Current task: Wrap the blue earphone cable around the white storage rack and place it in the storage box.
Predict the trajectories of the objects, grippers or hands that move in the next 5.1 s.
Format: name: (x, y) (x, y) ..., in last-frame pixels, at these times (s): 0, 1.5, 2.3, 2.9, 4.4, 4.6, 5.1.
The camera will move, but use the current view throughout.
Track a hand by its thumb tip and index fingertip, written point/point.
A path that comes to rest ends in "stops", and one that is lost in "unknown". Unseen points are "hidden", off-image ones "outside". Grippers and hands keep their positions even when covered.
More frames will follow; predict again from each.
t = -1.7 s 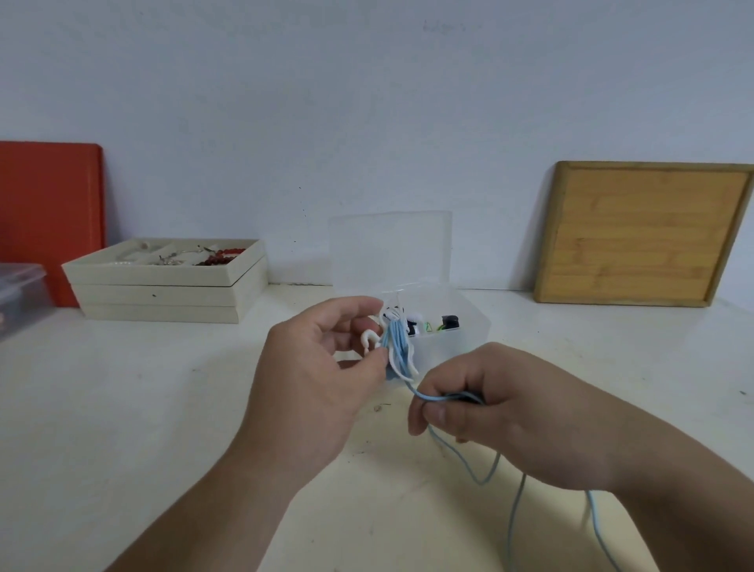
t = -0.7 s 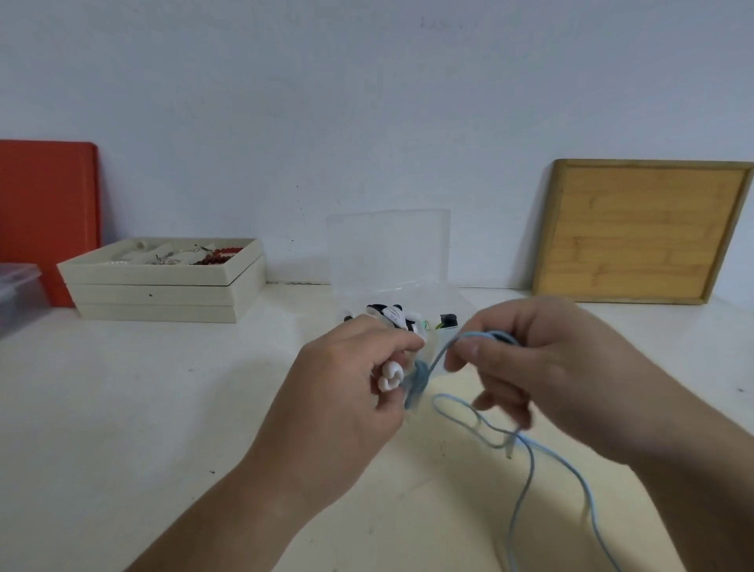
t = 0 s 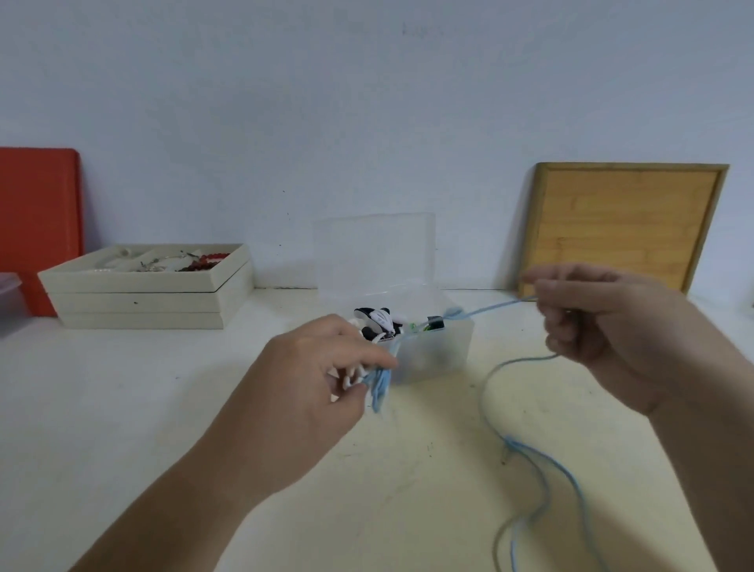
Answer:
white cable winder rack: (359, 380) (400, 406) (385, 357) (372, 350) (273, 312) (278, 318) (268, 325)
blue wired earphones: (382, 380) (410, 392) (397, 354) (385, 355) (287, 308) (289, 315) (280, 320)
left hand: (357, 381)/(403, 359) (386, 409)/(423, 375) (388, 368)/(371, 325) (367, 363)/(386, 315) (274, 316)/(268, 278) (284, 326)/(280, 289) (271, 333)/(269, 296)
right hand: (530, 289)/(523, 281) (437, 348)/(435, 355) (401, 377)/(399, 422) (401, 395)/(401, 433) (493, 367)/(493, 389) (496, 325)/(465, 347) (531, 280)/(501, 305)

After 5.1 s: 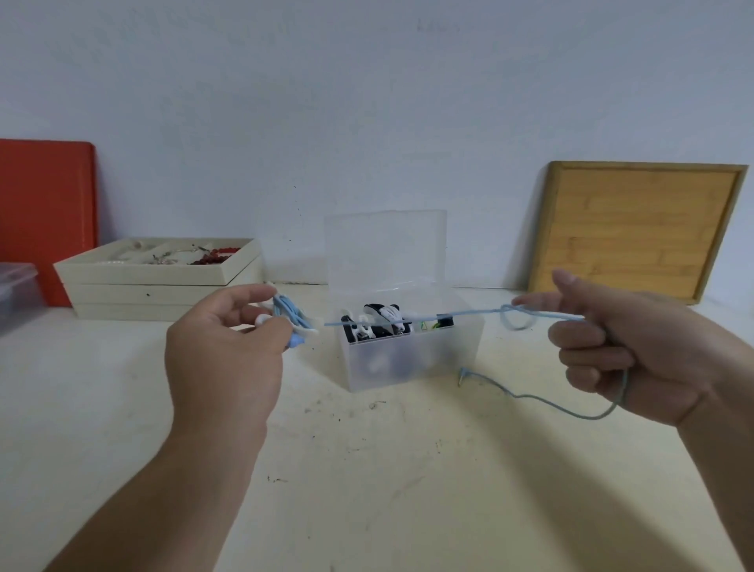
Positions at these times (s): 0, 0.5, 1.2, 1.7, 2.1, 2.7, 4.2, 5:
white cable winder rack: (280, 318) (273, 319) (389, 326) (307, 272) (315, 303) (277, 301) (394, 356) (404, 348)
blue wired earphones: (292, 314) (287, 313) (376, 315) (303, 277) (324, 303) (284, 298) (410, 357) (415, 344)
left hand: (283, 327)/(282, 289) (274, 324)/(273, 283) (358, 344)/(377, 296) (300, 291)/(296, 258) (307, 314)/(311, 275) (268, 308)/(263, 271) (397, 367)/(414, 309) (405, 359)/(395, 317)
right hand: (546, 279)/(514, 303) (710, 285)/(670, 288) (435, 367)/(440, 300) (494, 405)/(505, 418) (536, 386)/(499, 381) (557, 319)/(540, 334) (401, 384)/(402, 418) (411, 364)/(413, 412)

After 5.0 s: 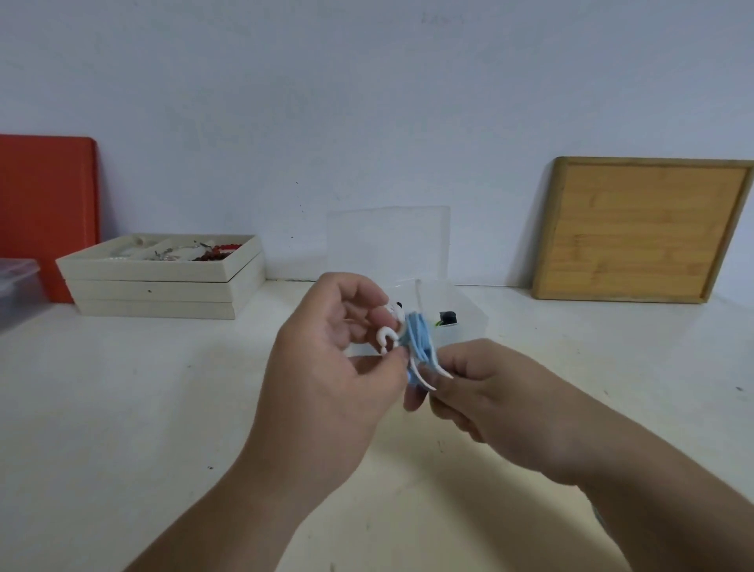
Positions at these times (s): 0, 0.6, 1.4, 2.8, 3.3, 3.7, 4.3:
white cable winder rack: (406, 346) (399, 353) (441, 379) (374, 329) (389, 344) (385, 347) (447, 388)
blue wired earphones: (418, 342) (414, 357) (455, 380) (387, 334) (402, 348) (399, 349) (463, 392)
left hand: (407, 356)/(398, 314) (395, 367)/(417, 330) (430, 395)/(441, 348) (375, 337)/(360, 304) (381, 354)/(392, 318) (387, 360)/(385, 319) (436, 395)/(462, 342)
right hand: (413, 362)/(415, 411) (434, 352)/(429, 386) (450, 316)/(471, 372) (407, 386)/(413, 422) (454, 337)/(460, 379) (427, 395)/(454, 441) (464, 302)/(483, 340)

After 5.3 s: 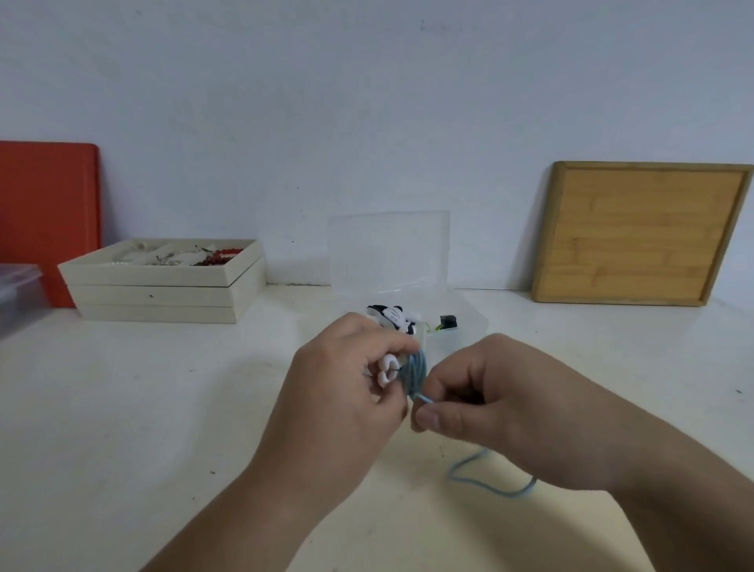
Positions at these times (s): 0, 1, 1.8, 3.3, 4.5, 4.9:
white cable winder rack: (397, 369) (442, 382) (388, 365) (385, 362) (393, 363) (405, 369)
blue wired earphones: (415, 373) (457, 383) (403, 367) (400, 370) (409, 365) (418, 376)
left hand: (393, 377)/(427, 343) (437, 401)/(460, 342) (389, 369)/(417, 335) (375, 370)/(407, 344) (417, 383)/(407, 311) (423, 378)/(421, 305)
right hand: (414, 413)/(433, 433) (451, 342)/(474, 378) (418, 385)/(420, 421) (404, 400)/(423, 427) (427, 354)/(417, 362) (431, 366)/(421, 370)

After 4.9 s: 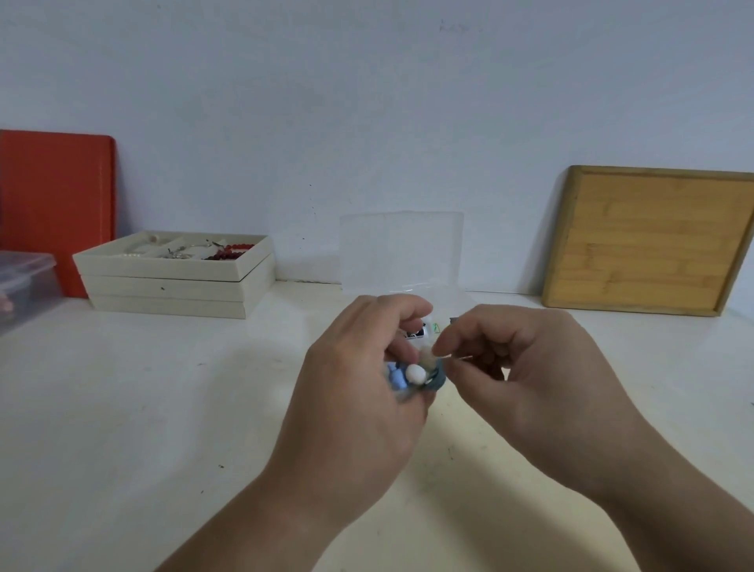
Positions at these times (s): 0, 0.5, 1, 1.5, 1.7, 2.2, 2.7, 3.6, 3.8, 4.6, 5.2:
white cable winder rack: (418, 370) (419, 372) (415, 368) (423, 371) (434, 352) (451, 351) (445, 361) (441, 373) (439, 374) (425, 385) (456, 313)
blue wired earphones: (432, 377) (404, 376) (397, 371) (405, 373) (411, 366) (436, 344) (431, 353) (421, 368) (419, 368) (434, 389) (461, 320)
left hand: (436, 380)/(438, 306) (411, 380)/(430, 313) (406, 371)/(422, 299) (428, 363)/(429, 312) (427, 362)/(427, 328) (431, 361)/(435, 353) (434, 367)/(430, 356) (438, 389)/(429, 354) (439, 392)/(426, 354) (417, 382)/(433, 372) (480, 293)/(451, 279)
right hand: (445, 368)/(436, 372) (451, 377)/(435, 382) (424, 368)/(419, 365) (418, 360)/(389, 337) (419, 347)/(432, 327) (437, 354)/(428, 300) (445, 364)/(419, 303) (452, 382)/(409, 323) (453, 386)/(410, 328) (430, 398)/(421, 380) (508, 346)/(482, 307)

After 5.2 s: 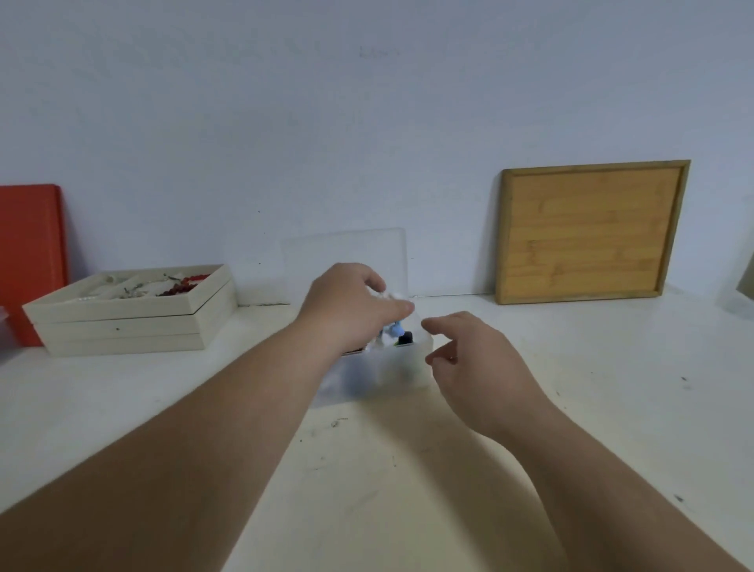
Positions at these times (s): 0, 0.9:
white cable winder rack: (390, 324) (373, 339)
blue wired earphones: (396, 330) (368, 335)
clear plastic storage box lid: (345, 256) (347, 305)
left hand: (413, 303)/(387, 292) (295, 291)/(304, 297)
right hand: (444, 350)/(420, 315) (419, 336)/(426, 276)

